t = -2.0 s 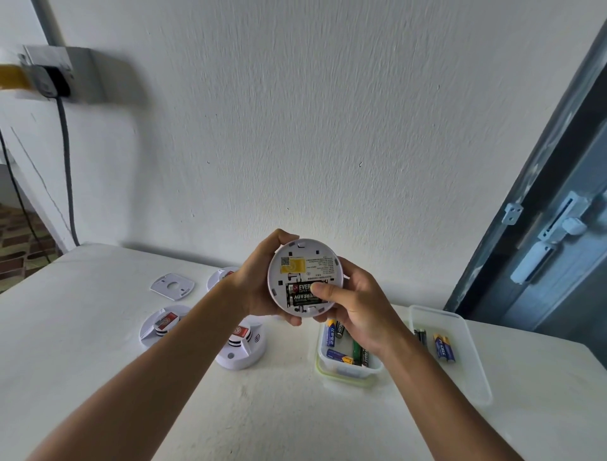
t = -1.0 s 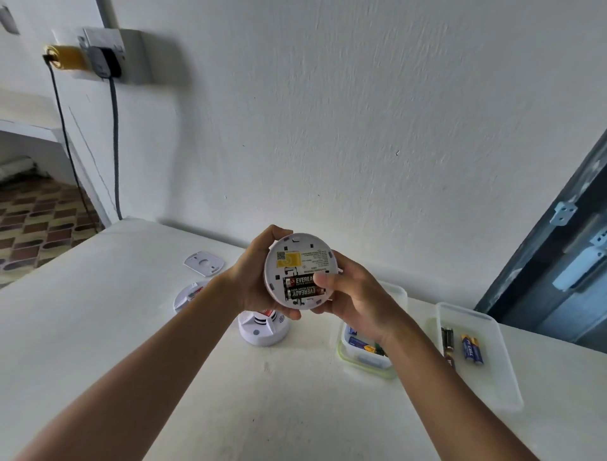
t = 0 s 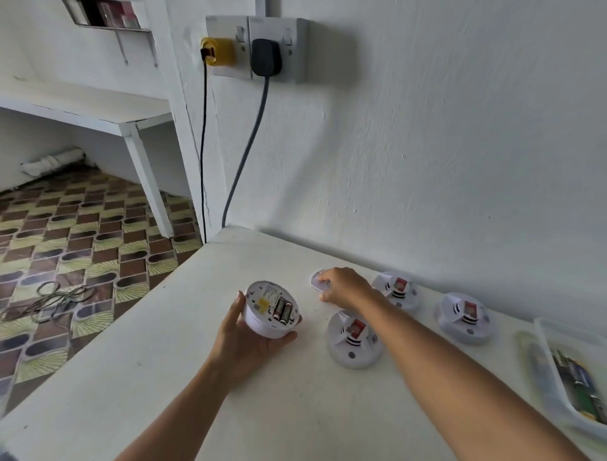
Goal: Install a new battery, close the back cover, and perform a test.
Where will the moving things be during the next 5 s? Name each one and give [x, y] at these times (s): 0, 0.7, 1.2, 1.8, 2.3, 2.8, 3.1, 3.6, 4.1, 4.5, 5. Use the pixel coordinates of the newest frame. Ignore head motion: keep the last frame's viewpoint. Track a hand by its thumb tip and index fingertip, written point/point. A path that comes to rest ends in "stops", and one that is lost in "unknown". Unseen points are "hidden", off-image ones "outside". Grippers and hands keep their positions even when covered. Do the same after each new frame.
white round smoke alarm: [271, 309] [268, 312] [267, 314] [269, 316] [266, 318] [279, 343] [283, 362] [285, 364] stops
white smoke alarm back cover: [320, 280] [274, 302] [273, 304] [274, 307] [274, 309] hidden hidden hidden hidden hidden hidden
left hand: [256, 297]/[291, 298] [256, 289]/[291, 290] [252, 293]/[290, 295] [255, 295]/[294, 299] [254, 295]/[291, 298] [246, 298]/[273, 300] [254, 349]/[258, 329] [256, 359]/[264, 348] stops
right hand: [321, 296]/[319, 278] [271, 313]/[270, 274] [265, 318]/[266, 283] [263, 318]/[273, 290] [258, 315]/[272, 296] [299, 309]/[278, 310] [292, 385]/[289, 333] [287, 399]/[289, 338] stops

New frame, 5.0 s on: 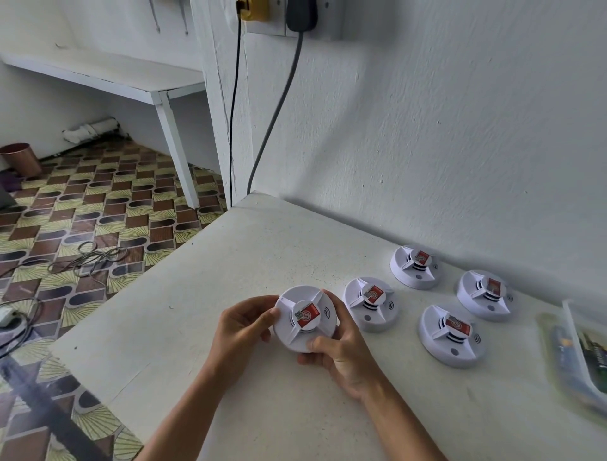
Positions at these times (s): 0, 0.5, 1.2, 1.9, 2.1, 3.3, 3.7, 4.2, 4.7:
right hand: [305, 347]/[307, 297] [310, 331]/[307, 297] [333, 306]/[309, 294] [339, 301]/[310, 293] [339, 302]/[310, 293] [336, 302]/[309, 293] stops

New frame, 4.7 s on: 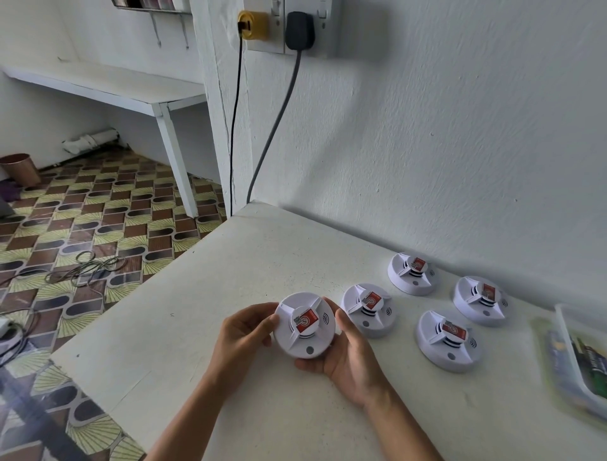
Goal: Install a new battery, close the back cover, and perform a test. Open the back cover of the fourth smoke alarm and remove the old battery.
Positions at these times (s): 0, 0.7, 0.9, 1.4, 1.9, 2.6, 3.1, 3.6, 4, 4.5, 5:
white round smoke alarm: [304, 325] [305, 325] [304, 325] [342, 263] [366, 246] [364, 249] [360, 243] stops
white round smoke alarm: [413, 274] [413, 274] [413, 274] [413, 274] [411, 268] [410, 269] [420, 278] [434, 233] [384, 246] [377, 264] [375, 271]
white smoke alarm back cover: hidden hidden hidden hidden hidden hidden hidden [435, 236] [388, 246] [381, 264] [379, 271]
left hand: [278, 316]/[288, 308] [279, 316]/[288, 309] [280, 316]/[288, 309] [350, 298]/[335, 230] [359, 271]/[363, 234] [352, 277]/[362, 240] [427, 299]/[439, 269] [424, 213]/[445, 227] [373, 229]/[393, 217] [376, 252]/[388, 228] [372, 246]/[392, 250]
right hand: [333, 310]/[308, 302] [333, 309]/[307, 301] [333, 310]/[307, 302] [360, 255]/[335, 251] [414, 262]/[415, 247] [399, 283]/[410, 252] [458, 260]/[465, 242] [449, 251]/[459, 236] [367, 260]/[395, 230] [361, 296]/[386, 248] [364, 300]/[381, 257]

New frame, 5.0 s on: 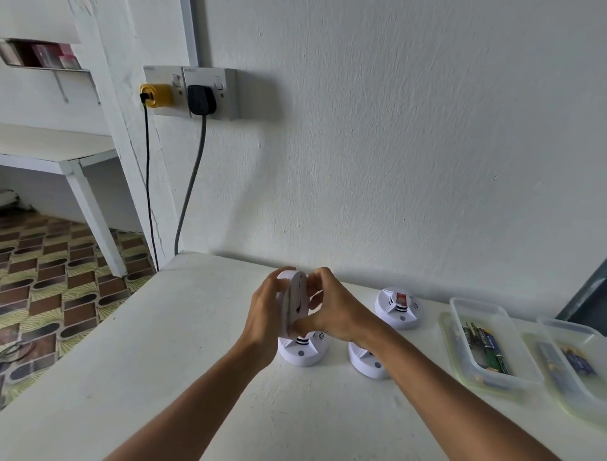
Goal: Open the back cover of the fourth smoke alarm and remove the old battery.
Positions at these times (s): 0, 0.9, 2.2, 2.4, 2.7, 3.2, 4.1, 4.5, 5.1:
white round smoke alarm: [290, 303] [316, 298] [328, 303] [318, 310] [309, 312] [299, 308] [295, 308] [291, 305] [278, 296]
white smoke alarm back cover: [299, 301] [312, 294] [326, 302] [317, 310] [309, 312] [305, 307] [304, 301] [304, 296] [334, 278]
left hand: [287, 280]/[308, 280] [328, 301]/[312, 271] [326, 289]/[312, 285] [294, 273]/[320, 294] [297, 281]/[330, 293] [286, 286]/[317, 289] [286, 285]/[308, 292] [280, 288]/[307, 296] [263, 279]/[292, 285]
right hand: [288, 332]/[300, 288] [337, 272]/[312, 268] [350, 280]/[323, 276] [343, 279]/[308, 283] [335, 273]/[329, 286] [287, 315]/[305, 281] [291, 309]/[297, 272] [289, 319]/[292, 273] [319, 275]/[332, 274]

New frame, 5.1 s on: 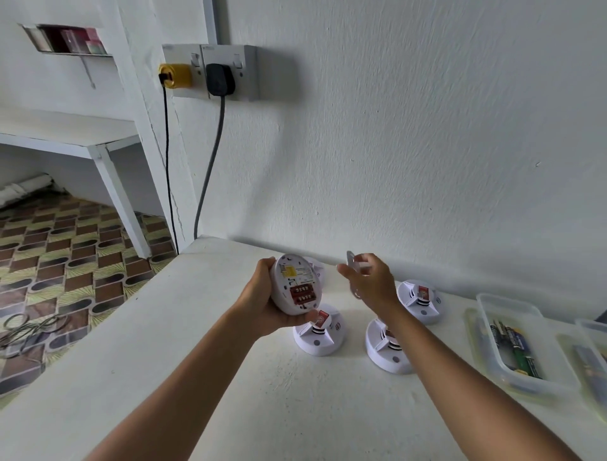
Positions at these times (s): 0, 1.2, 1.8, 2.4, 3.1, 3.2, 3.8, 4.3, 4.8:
white round smoke alarm: [295, 284] [530, 306] outside outside outside outside outside outside [594, 331]
white smoke alarm back cover: [353, 268] [356, 295] stops
red AA battery: [304, 298] [562, 327] outside outside outside stops
red AA battery: [302, 290] [556, 316] hidden hidden outside outside outside outside outside
left hand: [280, 266]/[309, 273] [514, 282]/[543, 289] outside outside [597, 312]/outside [596, 312]/outside [600, 308]/outside outside [590, 305]/outside
right hand: [336, 264]/[351, 264] [559, 325]/[553, 321] outside outside outside outside outside outside outside

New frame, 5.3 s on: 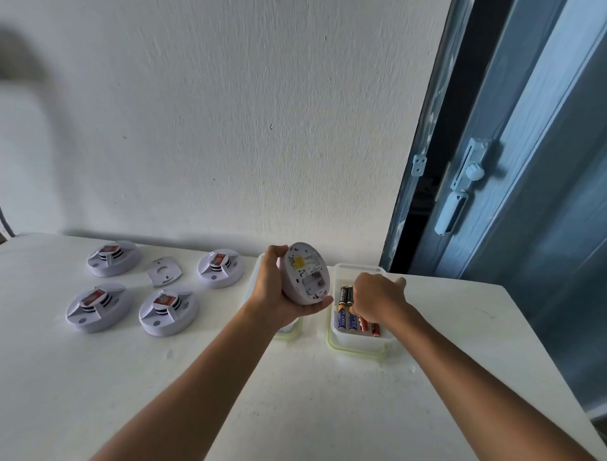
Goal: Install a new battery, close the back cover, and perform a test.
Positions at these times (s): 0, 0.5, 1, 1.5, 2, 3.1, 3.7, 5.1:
white round smoke alarm: [304, 273] [272, 266] [227, 267] [219, 261] [218, 256] [216, 248] [210, 241] [206, 252]
blue and yellow AA battery: hidden hidden [267, 316] [269, 292] [246, 253] [227, 260] [226, 257] [216, 265]
blue and yellow AA battery: [260, 298] [260, 298] [260, 298] [260, 298] [260, 298] [260, 298] [260, 298] [251, 261]
left hand: [295, 251]/[317, 257] [261, 244]/[284, 250] [216, 246]/[239, 252] [208, 240]/[231, 245] [203, 234]/[234, 239] [198, 227]/[231, 229] [188, 223]/[226, 220] [194, 231]/[217, 234]
right hand: [359, 299]/[361, 294] [332, 274]/[327, 274] [271, 307]/[272, 307] [268, 279]/[249, 273] [250, 255]/[234, 241] [237, 248]/[239, 245] [244, 248]/[239, 241] [257, 259]/[261, 258]

